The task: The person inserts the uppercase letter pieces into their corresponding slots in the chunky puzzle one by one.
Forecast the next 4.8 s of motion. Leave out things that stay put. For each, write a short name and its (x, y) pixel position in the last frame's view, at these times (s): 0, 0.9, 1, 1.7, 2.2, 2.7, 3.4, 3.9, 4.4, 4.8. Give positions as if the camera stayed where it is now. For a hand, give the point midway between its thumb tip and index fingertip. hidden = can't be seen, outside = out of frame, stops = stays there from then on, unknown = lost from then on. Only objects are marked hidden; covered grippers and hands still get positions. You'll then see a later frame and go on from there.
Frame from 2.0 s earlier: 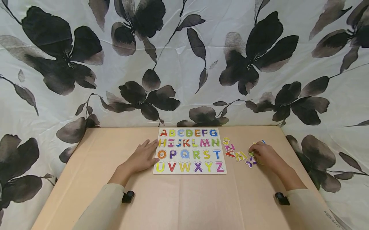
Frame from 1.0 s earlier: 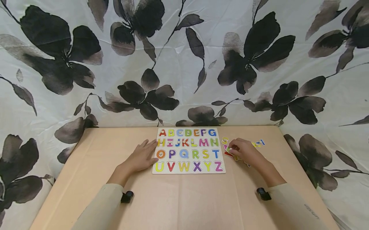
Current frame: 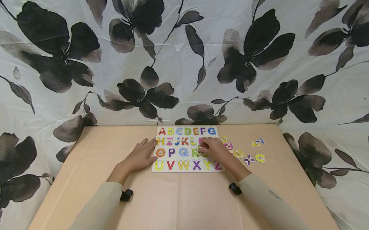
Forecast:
yellow letter S piece: (224, 139) (224, 139) (224, 139) (224, 139) (224, 139) (224, 139) (223, 141) (221, 142) (215, 144) (209, 147)
right hand: (199, 151) (192, 153) (192, 153) (199, 148) (220, 144) (227, 140) (222, 141) (221, 142) (216, 147) (210, 149)

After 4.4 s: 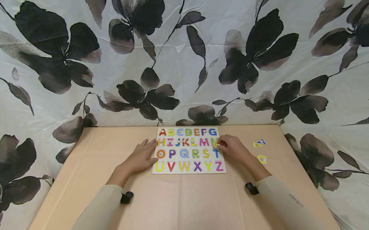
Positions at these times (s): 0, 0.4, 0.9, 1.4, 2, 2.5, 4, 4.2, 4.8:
yellow letter S piece: (216, 144) (210, 147) (206, 151) stops
blue letter T piece: (261, 142) (261, 142) (261, 142) (261, 142) (261, 142) (261, 142) (260, 139) (259, 139) (237, 143)
right hand: (217, 147) (211, 149) (205, 154) (203, 157) (212, 150) (234, 145) (261, 139) (260, 139) (237, 144)

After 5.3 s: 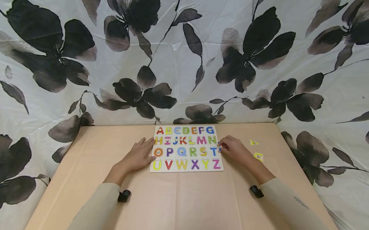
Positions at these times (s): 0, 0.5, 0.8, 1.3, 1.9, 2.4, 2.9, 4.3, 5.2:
blue letter T piece: (220, 148) (213, 150) stops
yellow letter U piece: (258, 156) (258, 156) (258, 156) (258, 156) hidden hidden (258, 156) (211, 148) (168, 159)
right hand: (219, 148) (213, 151) (212, 152) (212, 152) (229, 148) (251, 152) (257, 157) (210, 148) (165, 159)

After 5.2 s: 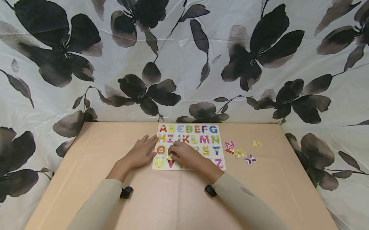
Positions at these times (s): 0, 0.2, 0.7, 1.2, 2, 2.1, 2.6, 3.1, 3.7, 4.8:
yellow letter U piece: (171, 157) (163, 159) (160, 161) stops
red letter V piece: (229, 151) (229, 151) (229, 151) (229, 151) (229, 151) (229, 151) (229, 151) (229, 151) (229, 150) (204, 153)
right hand: (168, 157) (161, 159) (157, 160) (155, 161) (163, 158) (168, 157) (200, 152) (230, 145) (228, 151) (203, 153)

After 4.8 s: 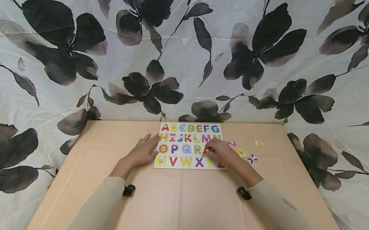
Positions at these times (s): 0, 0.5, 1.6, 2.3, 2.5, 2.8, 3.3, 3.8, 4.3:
red letter V piece: (206, 152) (187, 155) (174, 158) stops
yellow letter W piece: (242, 152) (242, 152) (242, 152) (242, 152) (242, 152) (242, 151) (241, 149) (241, 149) (236, 147)
right hand: (205, 152) (185, 154) (170, 157) (192, 151) (204, 148) (225, 145) (240, 147) (241, 149) (236, 147)

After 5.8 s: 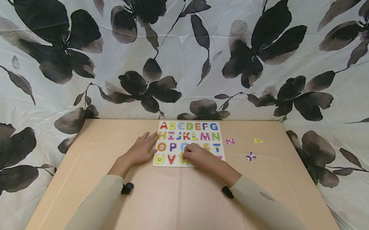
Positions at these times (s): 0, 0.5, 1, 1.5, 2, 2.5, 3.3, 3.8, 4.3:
purple letter X piece: (250, 157) (250, 157) (250, 157) (250, 157) (250, 157) (251, 157) (232, 155) (212, 156) (199, 158)
right hand: (183, 160) (182, 162) (190, 157) (222, 147) (247, 151) (251, 158) (231, 158) (211, 158) (198, 161)

